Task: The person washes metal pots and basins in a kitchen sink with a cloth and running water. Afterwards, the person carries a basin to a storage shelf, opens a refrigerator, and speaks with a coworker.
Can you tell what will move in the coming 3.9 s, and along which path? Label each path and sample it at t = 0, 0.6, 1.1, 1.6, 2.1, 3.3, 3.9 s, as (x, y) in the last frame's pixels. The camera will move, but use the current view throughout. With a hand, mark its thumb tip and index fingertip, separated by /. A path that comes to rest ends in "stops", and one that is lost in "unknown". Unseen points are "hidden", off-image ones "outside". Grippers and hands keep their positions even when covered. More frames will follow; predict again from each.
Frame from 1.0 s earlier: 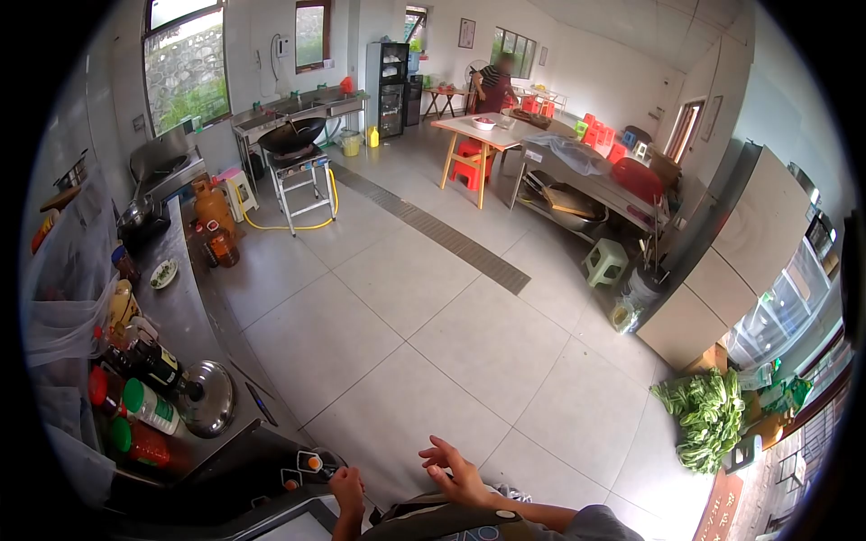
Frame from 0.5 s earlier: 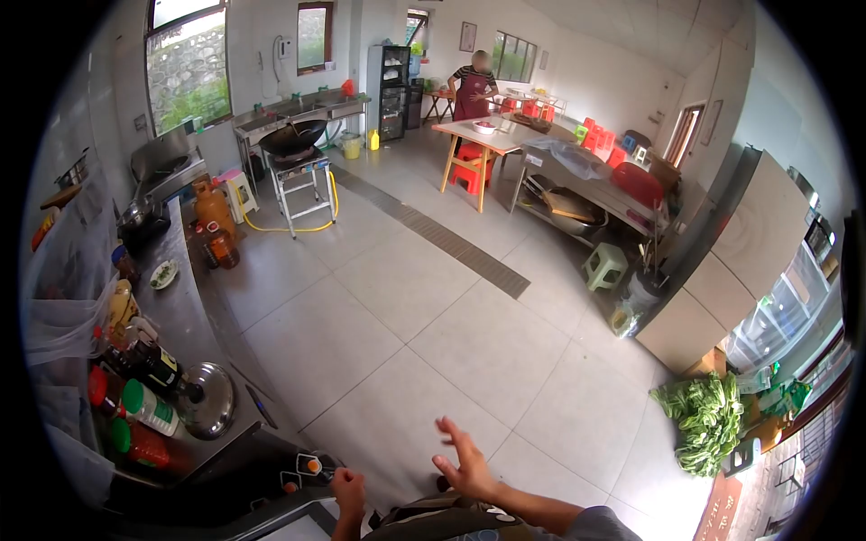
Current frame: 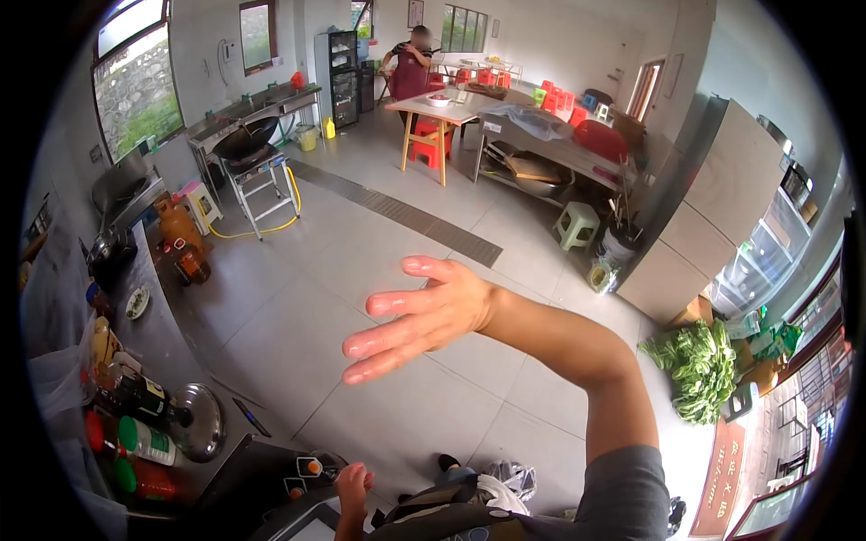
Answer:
left hand: (362, 468)/(361, 465) (393, 409)/(397, 410) (418, 345)/(421, 349) (359, 264)/(362, 268) (350, 216)/(353, 220) (337, 190)/(337, 193) (342, 192)/(342, 193)
right hand: (391, 301)/(379, 254) (511, 363)/(484, 358) (545, 274)/(535, 274) (397, 166)/(392, 171) (375, 106)/(371, 106) (417, 127)/(426, 125) (425, 133)/(431, 132)

